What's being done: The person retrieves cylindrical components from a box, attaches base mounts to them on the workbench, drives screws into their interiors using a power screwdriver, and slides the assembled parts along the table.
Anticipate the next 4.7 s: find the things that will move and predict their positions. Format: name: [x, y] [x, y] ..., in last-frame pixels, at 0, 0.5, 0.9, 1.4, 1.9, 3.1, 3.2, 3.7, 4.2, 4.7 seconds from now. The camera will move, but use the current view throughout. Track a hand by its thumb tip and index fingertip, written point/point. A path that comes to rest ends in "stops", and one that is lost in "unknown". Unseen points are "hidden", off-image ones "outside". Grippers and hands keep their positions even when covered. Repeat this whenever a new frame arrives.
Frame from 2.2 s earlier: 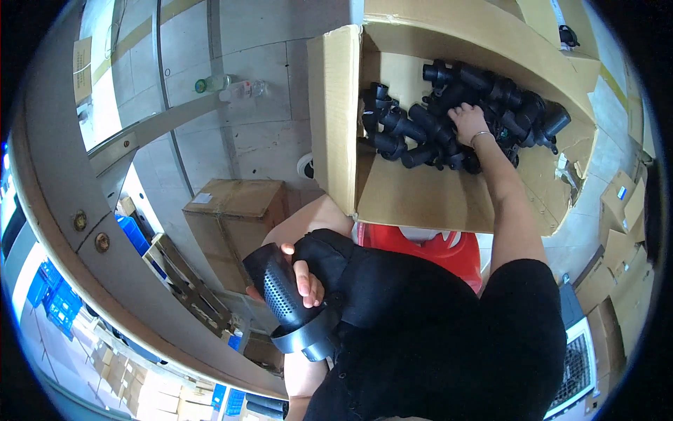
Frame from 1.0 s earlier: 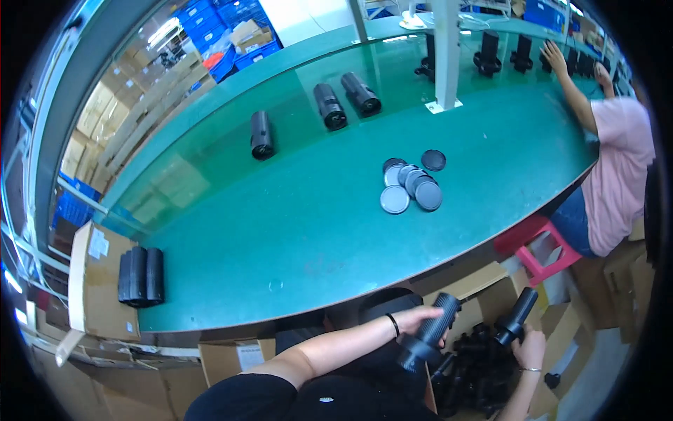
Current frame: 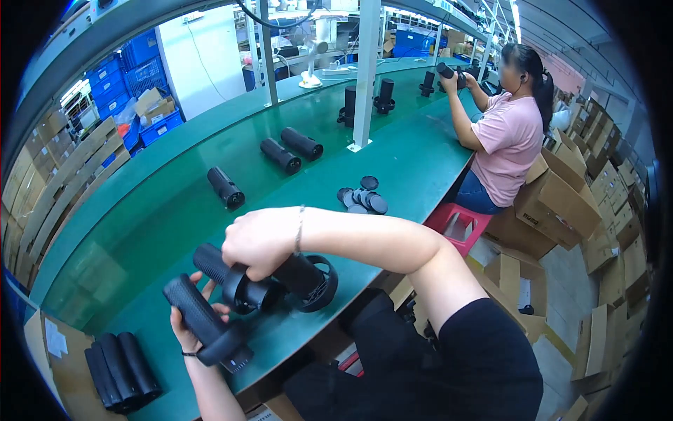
black perforated cylinder with ring mount: [207, 324] [204, 331] [208, 321] [209, 321] [210, 321] [186, 341] [185, 331] [159, 315] [127, 256] [135, 244]
black perforated cylinder with ring mount: [233, 280] [220, 295] [203, 287] [203, 287] [203, 287] [198, 295] [211, 274] [254, 220] [268, 225] [261, 244]
black perforated cylinder with ring mount: [305, 279] [283, 288] [281, 244] [272, 238] [267, 229] [192, 194] stops
left hand: [171, 307]/[198, 274] [167, 322]/[185, 278] [172, 321]/[182, 275] [176, 329]/[178, 278] [178, 330]/[179, 279] [169, 339]/[161, 289] [169, 329]/[157, 275] [133, 305]/[141, 295] [111, 238]/[94, 243] [133, 229]/[109, 229]
right hand: [256, 268]/[249, 263] [243, 288]/[237, 287] [257, 232]/[238, 220] [262, 234]/[247, 201] [269, 210]/[256, 180] [178, 302]/[156, 278] [192, 277]/[175, 246] [256, 186]/[257, 180] [267, 189]/[259, 184] [253, 216]/[246, 189]

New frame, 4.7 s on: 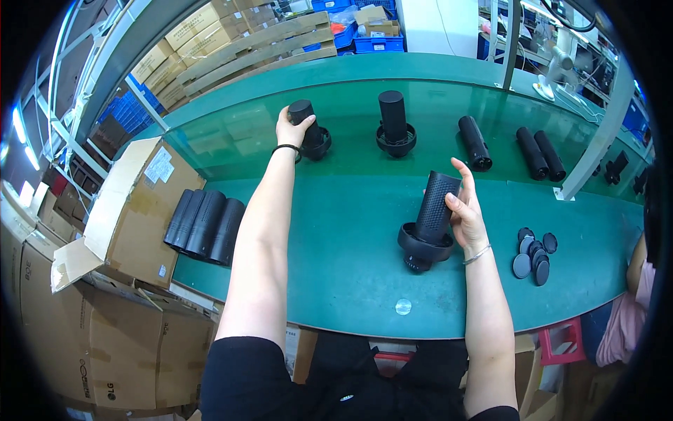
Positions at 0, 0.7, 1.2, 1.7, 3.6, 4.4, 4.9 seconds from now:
black perforated cylinder with ring mount: [309, 131] [334, 125] stops
black perforated cylinder with ring mount: [431, 222] [408, 216] [272, 173] [270, 129] [421, 148] stops
left hand: [314, 119]/[289, 105] [415, 210]/[408, 188] [267, 153]/[270, 160] [280, 126]/[261, 121] [356, 320]/[358, 308] [336, 323]/[340, 311] [321, 324]/[328, 312]
right hand: [445, 195]/[453, 161] [469, 188]/[460, 156] [420, 214]/[411, 206] [397, 247]/[391, 236] [380, 233]/[377, 229] stops

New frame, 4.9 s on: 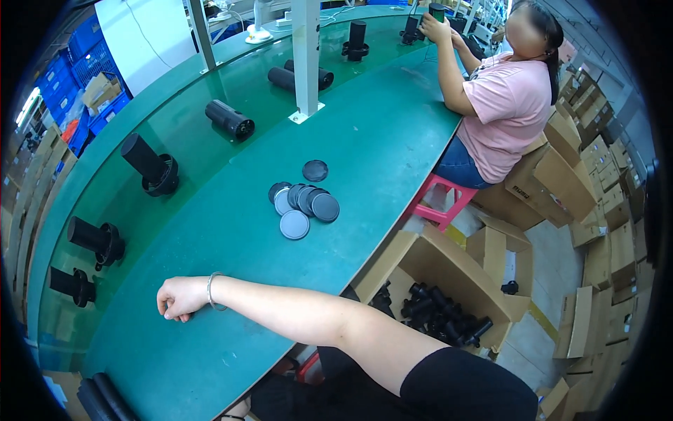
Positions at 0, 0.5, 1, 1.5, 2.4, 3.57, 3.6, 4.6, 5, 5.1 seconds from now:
left hand: [246, 391]/[239, 379] [266, 385]/[255, 376] [264, 385]/[254, 375] [267, 383]/[254, 370] unknown
right hand: [169, 318]/[168, 315] [169, 313]/[170, 314] [153, 230]/[167, 273] [155, 282]/[177, 291] [154, 287]/[173, 297] [154, 298]/[171, 304] [154, 298]/[170, 305] outside outside [185, 418]/outside

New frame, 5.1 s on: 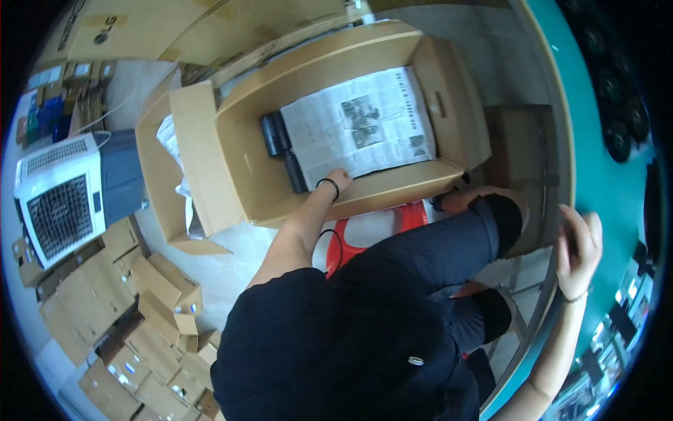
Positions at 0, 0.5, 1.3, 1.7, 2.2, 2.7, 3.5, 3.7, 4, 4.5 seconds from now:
newspaper sheet: [357, 126] [356, 129] [356, 128] [356, 122] [367, 114] [192, 178] [139, 222] [142, 231] [116, 175] [161, 189]
left hand: [348, 178]/[345, 177] [314, 182]/[310, 183] [395, 169]/[397, 164] [397, 158]/[390, 151] [352, 151]/[352, 127] [201, 215]/[151, 217] [160, 223]/[169, 233] [172, 227]/[165, 239] [150, 203]/[137, 198] [174, 175]/[179, 182]
right hand: [565, 231]/[565, 211] [580, 204]/[584, 173] [565, 227]/[574, 203] [561, 215]/[570, 192] [567, 187]/[572, 175] [564, 169]/[563, 155] [587, 182]/[585, 159] [580, 176]/[577, 155] [590, 188]/[591, 161] [589, 190]/[593, 164]

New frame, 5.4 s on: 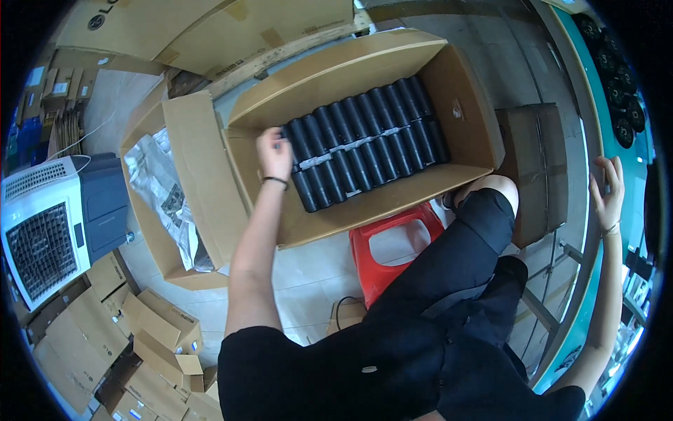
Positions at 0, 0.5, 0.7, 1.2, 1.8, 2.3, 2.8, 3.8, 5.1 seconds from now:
black perforated tube: [369, 114] [369, 114] [369, 114] [369, 114] [369, 108] [371, 103] [366, 104] [613, 354] [574, 395]
left hand: [281, 141]/[277, 131] [370, 142]/[367, 141] [362, 142]/[357, 143] [358, 137]/[357, 141] [373, 139]/[359, 141] [375, 139]/[362, 140] [370, 132]/[364, 137] [544, 316]/[558, 265] [544, 358]/[563, 334]
right hand: [596, 175]/[599, 160] [600, 204]/[603, 190] [603, 211]/[607, 198] [605, 215]/[609, 199] [605, 225]/[611, 210] [609, 239]/[614, 223] [604, 213]/[608, 197] [625, 284]/[630, 237] [581, 351]/[586, 340]

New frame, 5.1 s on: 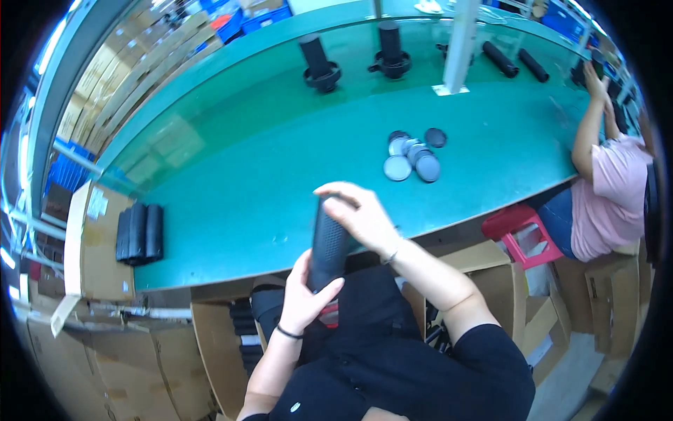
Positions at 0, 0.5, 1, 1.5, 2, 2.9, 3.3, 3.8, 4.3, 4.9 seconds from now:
black perforated tube: [329, 244] [319, 270] [339, 281] [316, 296] [306, 282] [292, 276] [246, 309] [231, 313] [232, 299] [235, 307]
black perforated tube: [138, 230] [138, 230] [138, 230] [138, 230] [138, 230] [138, 230] [134, 235] [138, 200] [253, 105] [226, 119]
left hand: [343, 282]/[320, 248] [341, 289]/[334, 268] [339, 278]/[349, 265] [325, 282]/[335, 269] [296, 271]/[315, 269] [300, 281]/[312, 275] [251, 315]/[259, 302] [229, 323]/[239, 305] [232, 314]/[242, 292] [239, 318]/[242, 298]
right hand: [326, 204]/[320, 193] [304, 235]/[303, 216] [291, 275]/[298, 266] [281, 275]/[285, 268] [256, 272]/[262, 263] [220, 212]/[224, 208] [153, 254]/[136, 233] [152, 182]/[145, 182] [272, 111]/[262, 105] [172, 249]/[158, 218]

